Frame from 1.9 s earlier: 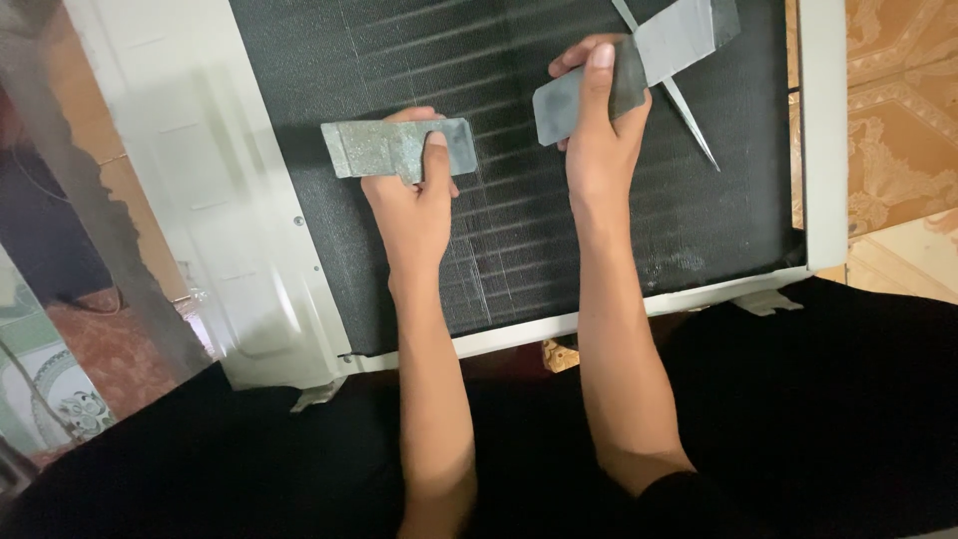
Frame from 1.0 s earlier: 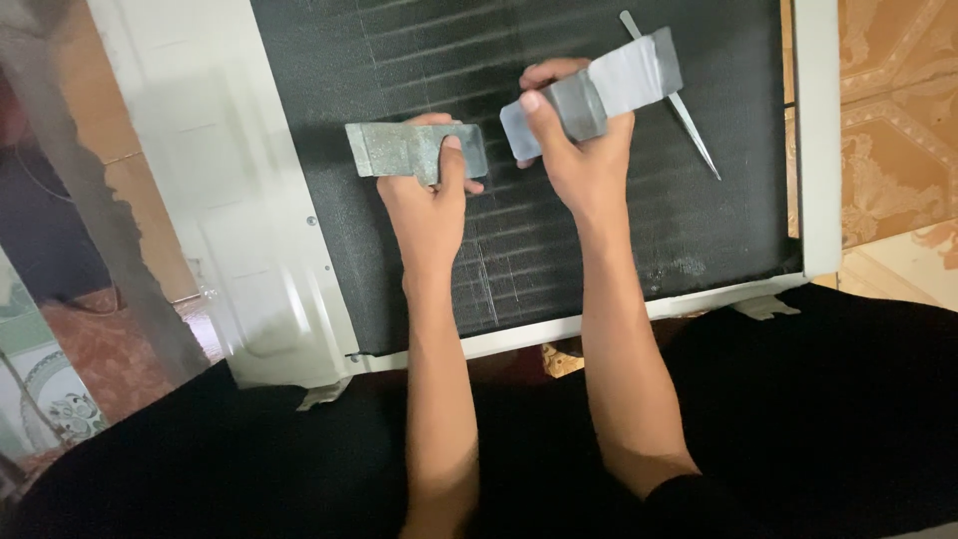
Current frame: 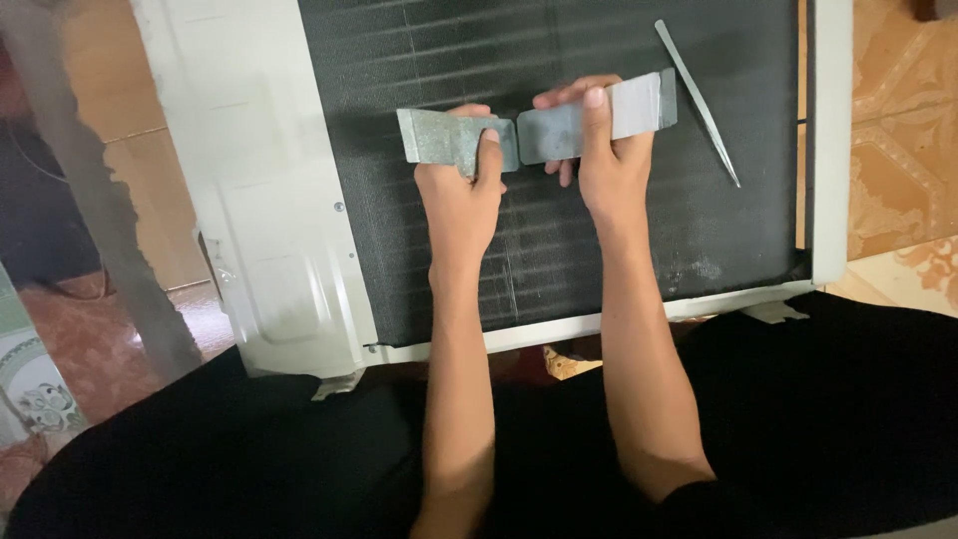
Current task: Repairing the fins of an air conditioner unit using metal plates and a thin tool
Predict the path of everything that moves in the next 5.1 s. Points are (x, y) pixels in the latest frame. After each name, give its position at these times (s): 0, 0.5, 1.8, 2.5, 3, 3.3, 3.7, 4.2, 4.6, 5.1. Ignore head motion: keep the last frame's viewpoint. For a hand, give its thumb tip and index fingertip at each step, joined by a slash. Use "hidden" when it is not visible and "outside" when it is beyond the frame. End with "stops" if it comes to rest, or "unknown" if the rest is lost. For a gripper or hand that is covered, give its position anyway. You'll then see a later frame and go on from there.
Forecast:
greenish galvanized metal plate: (457, 141) (457, 138) (444, 150) (434, 166) (399, 180) (381, 169) (371, 5) (352, 16) (366, 22) (359, 21)
gray metal plate with white band: (596, 118) (594, 119) (663, 105) (640, 126) (616, 115) (618, 103) (623, 112) stops
left hand: (492, 142)/(485, 112) (494, 142)/(487, 113) (478, 145)/(473, 119) (459, 140)/(473, 125) (403, 150)/(415, 117) (399, 126)/(388, 87) outside/(395, 0) outside outside/(377, 36) outside/(388, 21)
right hand: (595, 91)/(572, 94) (593, 93)/(572, 92) (682, 81)/(637, 80) (664, 140)/(615, 81) (561, 129)/(566, 95) (591, 103)/(574, 111) (601, 119)/(579, 125) (591, 130)/(577, 122) (594, 106)/(574, 122) (592, 133)/(576, 125)

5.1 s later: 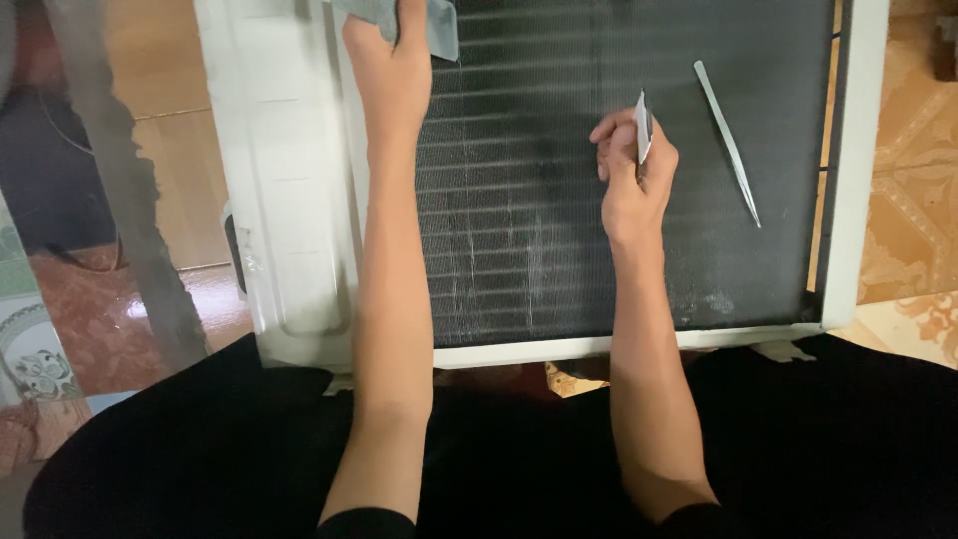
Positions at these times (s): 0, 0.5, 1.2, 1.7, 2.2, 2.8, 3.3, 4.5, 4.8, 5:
greenish galvanized metal plate: (392, 16) (398, 16) (424, 12) (442, 29) (444, 35) (454, 41) (435, 30) (436, 72) (448, 73) (454, 43)
gray metal plate with white band: (642, 130) (640, 128) (621, 128) (617, 125) (610, 126) (623, 125) (617, 129) (622, 127) stops
left hand: outside/(420, 18) outside (464, 9)/(465, 3) (514, 56)/(480, 30) (516, 75)/(482, 34) (527, 90)/(482, 47) (470, 86)/(473, 23) (457, 137)/(462, 50) (458, 126)/(466, 70) (481, 108)/(477, 38)
right hand: (614, 149)/(600, 139) (615, 132)/(594, 138) (603, 128)/(580, 138) (597, 123)/(579, 142) (590, 146)/(578, 140) (593, 140)/(590, 126) (594, 139)/(591, 142) (600, 128)/(587, 139) (597, 131)/(587, 136) (592, 136)/(587, 135)

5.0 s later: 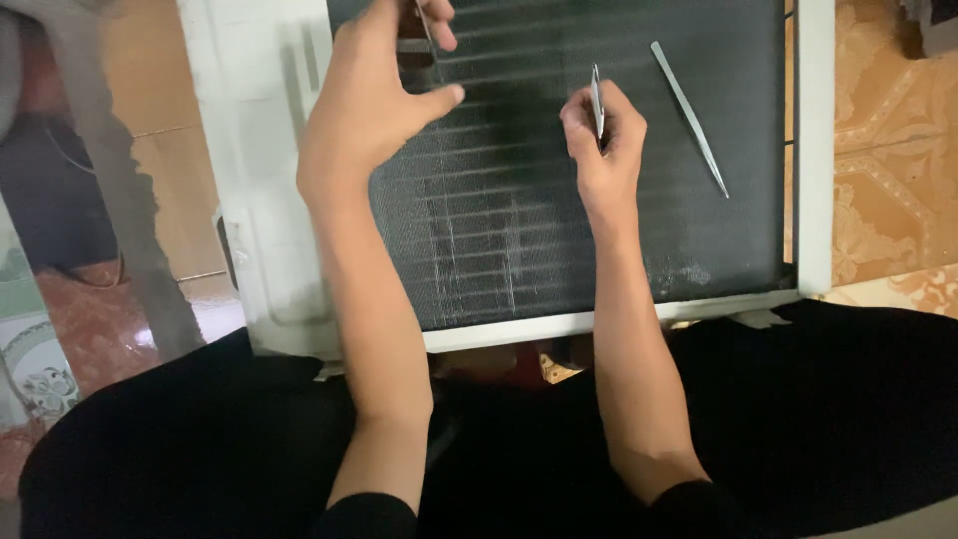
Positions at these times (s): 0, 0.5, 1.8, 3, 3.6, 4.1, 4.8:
greenish galvanized metal plate: (427, 30) (368, 209) (510, 155) (510, 250) (495, 301) (499, 291) (502, 296)
gray metal plate with white band: (597, 103) (728, 172) (560, 131) (568, 234) (631, 271) (638, 276) (645, 276)
left hand: (459, 94)/(447, 23) (460, 217)/(411, 137) (528, 183)/(502, 111) (537, 284)/(505, 204) (495, 328)/(486, 260) (514, 314)/(484, 251) (519, 317)/(495, 258)
right hand: (571, 119)/(566, 119) (748, 155)/(698, 147) (539, 164)/(533, 135) (535, 261)/(546, 234) (596, 272)/(593, 266) (616, 262)/(601, 261) (619, 259)/(600, 260)

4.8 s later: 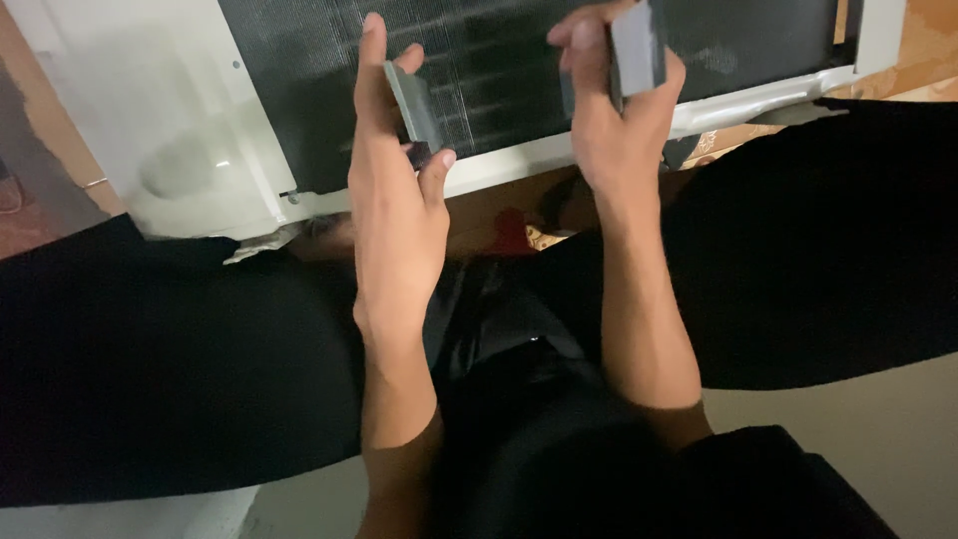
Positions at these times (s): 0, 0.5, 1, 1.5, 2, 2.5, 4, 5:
greenish galvanized metal plate: (413, 108) (420, 110) (420, 110) (420, 110) (420, 110) (420, 110) (389, 93) (411, 93)
gray metal plate with white band: (620, 57) (613, 67) (612, 75) (625, 79) (627, 72) (640, 63) (631, 60) (576, 54)
left hand: (457, 153)/(400, 55) (468, 318)/(437, 306) unknown
right hand: (581, 31)/(555, 44) (575, 41)/(562, 44) (579, 47)/(568, 55) (587, 44)/(569, 53) (591, 40)/(573, 53) (602, 32)/(577, 46) (570, 50)/(576, 31) (533, 67)/(535, 4)

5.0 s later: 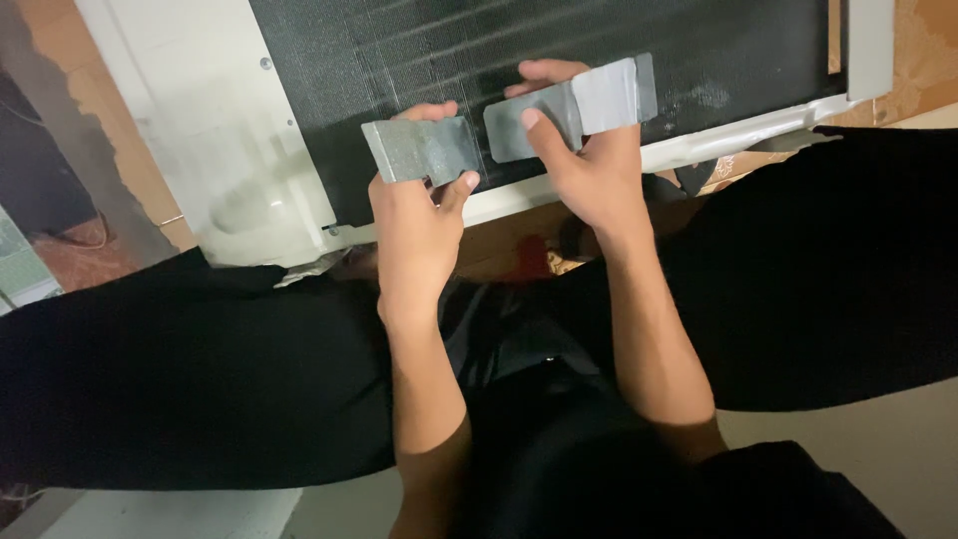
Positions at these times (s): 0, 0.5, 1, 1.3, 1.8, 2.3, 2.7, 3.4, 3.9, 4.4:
greenish galvanized metal plate: (422, 151) (428, 145) (429, 145) (434, 146) (444, 145) (447, 154) (447, 148) (443, 140) (441, 130) (433, 105)
gray metal plate with white band: (570, 109) (553, 110) (552, 107) (549, 109) (548, 117) (545, 121) (542, 115) (545, 105) (540, 97) (537, 73)
left hand: (473, 185)/(449, 115) (473, 186)/(458, 113) (477, 172)/(455, 110) (481, 174)/(457, 113) (489, 163)/(462, 111) (457, 155)/(473, 126) (466, 155)/(473, 124) (455, 147)/(465, 113) (456, 129)/(462, 114) (452, 90)/(474, 127)
right hand: (532, 122)/(531, 69) (523, 123)/(519, 90) (524, 116)/(517, 95) (527, 115)/(518, 93) (518, 124)/(513, 103) (518, 133)/(508, 106) (521, 130)/(507, 105) (512, 128)/(507, 99) (509, 115)/(508, 89) (508, 83)/(500, 65)

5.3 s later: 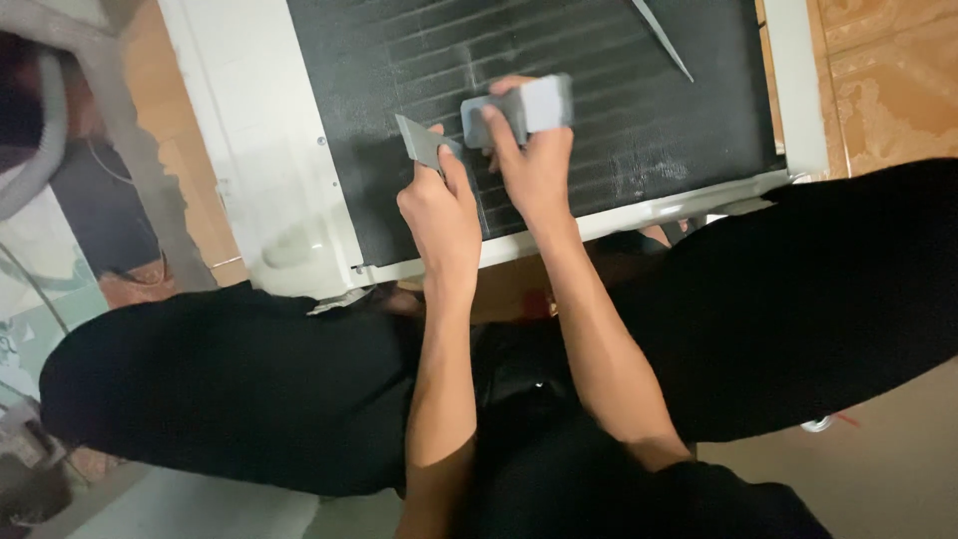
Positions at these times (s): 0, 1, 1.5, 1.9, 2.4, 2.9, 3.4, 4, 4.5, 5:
gray metal plate with white band: (516, 112) (537, 149) (518, 147) (522, 145) (524, 145) (521, 143) (525, 132) (510, 148) (520, 137) (514, 138)
left hand: (447, 155)/(440, 138) (215, 441)/(209, 434) (346, 416)/(330, 427) (355, 410)/(332, 413) (323, 399)/(295, 425) (328, 401)/(304, 403) (326, 393)/(303, 399) (328, 393)/(311, 391) (329, 377)/(301, 384) (313, 378)/(289, 412)
right hand: (489, 117)/(496, 92) (522, 139)/(526, 149) (508, 139)/(505, 133) (510, 141)/(504, 133) (514, 140)/(508, 133) (510, 139)/(502, 132) (519, 140)/(506, 140) (500, 131)/(497, 133) (508, 127)/(505, 125) (503, 128)/(499, 126)

